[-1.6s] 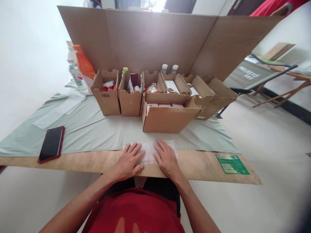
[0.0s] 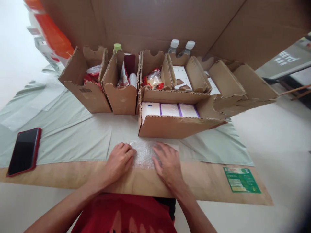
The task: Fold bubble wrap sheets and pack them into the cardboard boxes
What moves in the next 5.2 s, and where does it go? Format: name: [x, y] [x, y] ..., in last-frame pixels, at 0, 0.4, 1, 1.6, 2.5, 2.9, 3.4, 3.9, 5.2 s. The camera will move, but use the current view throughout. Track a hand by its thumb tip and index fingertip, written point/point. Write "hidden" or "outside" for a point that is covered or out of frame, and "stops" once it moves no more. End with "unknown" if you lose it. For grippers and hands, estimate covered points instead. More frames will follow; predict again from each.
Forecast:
clear bubble wrap sheet: [145, 155] [148, 154] [149, 166] [176, 106] [176, 111] [175, 112] [151, 142] [149, 131] [45, 85]
cardboard box of white and purple packs: [176, 118] [176, 118] [176, 118] [176, 118] [176, 118] [176, 118] [150, 145] [151, 135] [49, 92]
left hand: [130, 155]/[136, 153] [122, 146]/[121, 144] [122, 161]/[128, 160] [148, 99]/[143, 108] [159, 106]/[154, 108] [141, 125]/[135, 109] [128, 154]/[123, 140] [124, 157]/[108, 131] [74, 111]/[25, 110]
right hand: [159, 156]/[156, 148] [173, 150]/[177, 145] [173, 175]/[168, 166] [216, 108]/[208, 112] unknown

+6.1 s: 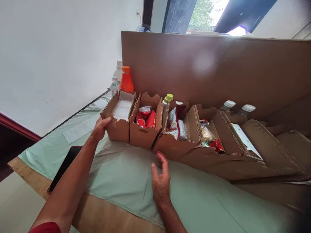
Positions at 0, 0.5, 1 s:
cardboard box of white and purple packs: [121, 116] [112, 118] [112, 118]
left hand: [110, 117]/[113, 115] [118, 152]/[107, 142] [176, 202]/[176, 189]
right hand: [154, 163]/[156, 153] [149, 166]/[150, 154] unknown

